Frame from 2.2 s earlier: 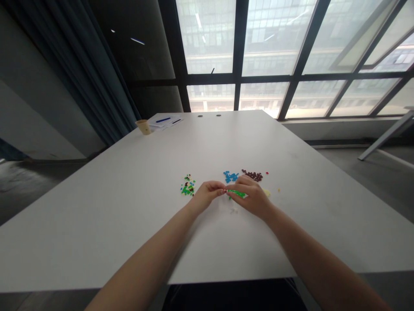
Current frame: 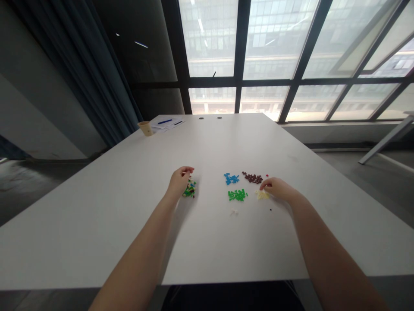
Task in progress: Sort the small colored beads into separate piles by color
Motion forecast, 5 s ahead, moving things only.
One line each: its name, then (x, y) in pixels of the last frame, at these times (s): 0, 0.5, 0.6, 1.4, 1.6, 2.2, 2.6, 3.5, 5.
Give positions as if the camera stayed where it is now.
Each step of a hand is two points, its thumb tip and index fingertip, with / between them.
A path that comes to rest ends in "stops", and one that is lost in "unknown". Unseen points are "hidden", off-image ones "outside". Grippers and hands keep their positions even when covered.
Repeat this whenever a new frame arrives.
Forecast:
green bead: hidden hidden hidden hidden hidden (216, 181) (226, 190) (227, 190) hidden
left hand: (191, 172)/(195, 171) (194, 183)/(197, 184) (194, 183)/(197, 184) (194, 182)/(194, 186) (194, 185)/(194, 187) (213, 182)/(217, 176) (226, 189)/(224, 179) (226, 187)/(223, 179) (194, 169)/(193, 167)
right hand: (266, 189)/(261, 192) (265, 186)/(259, 188) (264, 186)/(259, 188) (264, 186)/(257, 188) (264, 186)/(257, 188) (256, 184)/(249, 185) (230, 191)/(226, 189) (230, 193)/(227, 188) (240, 190)/(233, 189)

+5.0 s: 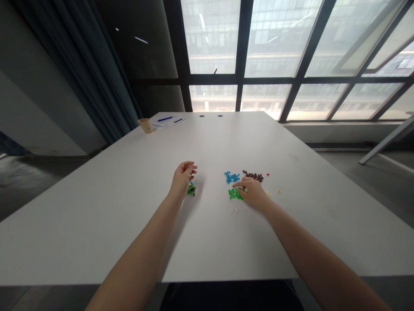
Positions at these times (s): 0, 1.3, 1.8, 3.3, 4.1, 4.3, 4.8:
pale yellow bead: hidden hidden (211, 176) (258, 188) hidden hidden hidden
left hand: (194, 166)/(193, 164) (195, 180)/(196, 181) (210, 175)/(210, 177) (224, 184)/(226, 184) (202, 175)/(206, 174) (194, 182)/(196, 183) (197, 185)/(198, 185)
right hand: (240, 188)/(233, 188) (243, 182)/(237, 178) (247, 179)/(240, 176) (260, 186)/(258, 188) (265, 187)/(258, 190) stops

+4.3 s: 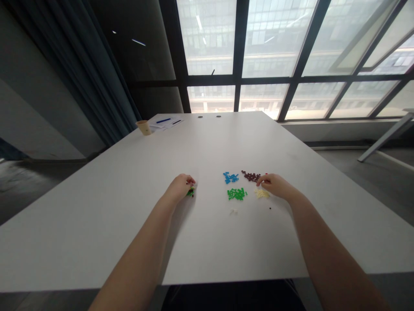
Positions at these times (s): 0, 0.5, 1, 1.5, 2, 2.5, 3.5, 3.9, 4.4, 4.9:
white bead: hidden hidden (220, 185) (225, 188) (227, 191) (228, 194) (234, 208) hidden hidden hidden
left hand: (193, 184)/(195, 184) (196, 187)/(197, 187) (218, 186)/(215, 182) (223, 187)/(223, 185) (227, 192)/(227, 189) (228, 196)/(227, 189) (226, 191)/(224, 187) (211, 178)/(213, 177) (193, 187)/(193, 189) (193, 187)/(194, 188)
right hand: (265, 185)/(258, 188) (264, 185)/(257, 187) (262, 184)/(254, 186) (258, 185)/(251, 187) (247, 184)/(240, 185) (236, 189)/(232, 189) (239, 207)/(236, 209) (244, 203)/(236, 208) (249, 197)/(239, 200) (255, 180)/(248, 179)

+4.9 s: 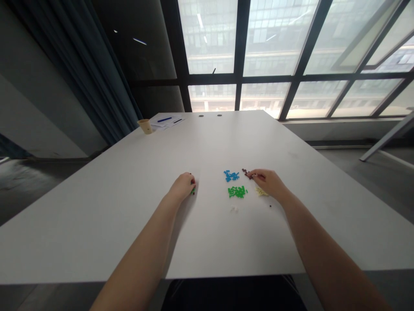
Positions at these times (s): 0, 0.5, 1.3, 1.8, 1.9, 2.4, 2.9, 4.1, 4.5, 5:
pale yellow bead: hidden (211, 176) (226, 185) (227, 186) (227, 186) (233, 183) (257, 188) hidden hidden hidden
left hand: (194, 185)/(195, 186) (210, 177)/(212, 178) (224, 190)/(227, 182) (224, 189)/(227, 187) (225, 190)/(227, 186) (226, 190)/(226, 184) (224, 189)/(227, 185) (189, 183)/(194, 182) (189, 180)/(190, 182) (206, 175)/(208, 175)
right hand: (255, 177)/(248, 177) (252, 177)/(246, 176) (231, 188)/(227, 187) (231, 188)/(228, 188) (231, 187)/(228, 188) (237, 183)/(234, 183) (259, 187)/(257, 188) (263, 183)/(255, 185) stops

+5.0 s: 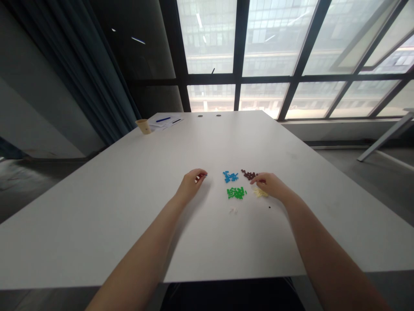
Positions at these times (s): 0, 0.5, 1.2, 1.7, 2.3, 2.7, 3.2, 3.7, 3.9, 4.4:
blue bead: (206, 175) (226, 186) (227, 187) (227, 188) (226, 178) (225, 177) hidden hidden hidden hidden
blue bead: hidden hidden hidden hidden hidden hidden hidden hidden (203, 180) (223, 184)
left hand: (205, 176)/(207, 176) (226, 187)/(226, 186) (226, 187)/(225, 188) (226, 188)/(226, 188) (206, 178)/(207, 178) (206, 177)/(208, 178) (187, 179)/(190, 178) (192, 182)/(193, 183) (204, 181)/(204, 179) (222, 186)/(221, 183)
right hand: (260, 183)/(251, 185) (232, 190)/(229, 187) (230, 188)/(228, 186) (231, 188)/(229, 189) (227, 177)/(227, 178) (226, 176)/(226, 177) (242, 175)/(242, 177) (247, 175)/(246, 177) (246, 176)/(245, 177) (242, 179)/(240, 180)

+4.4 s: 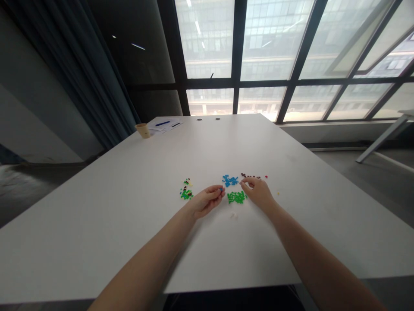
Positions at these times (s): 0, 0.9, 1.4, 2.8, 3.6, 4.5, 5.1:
cream bead: hidden hidden hidden hidden (201, 180) (227, 191) (236, 192)
left hand: (221, 191)/(221, 187) (224, 192)/(223, 188) (227, 195)/(226, 192) (188, 177)/(192, 175) (198, 181)/(203, 180) (226, 192)/(226, 189) (210, 205)/(213, 198)
right hand: (242, 183)/(240, 184) (237, 185)/(233, 185) (227, 195)/(224, 195) (242, 178)/(238, 178) (248, 178)/(245, 179) (232, 191)/(229, 192) (239, 194)/(235, 194)

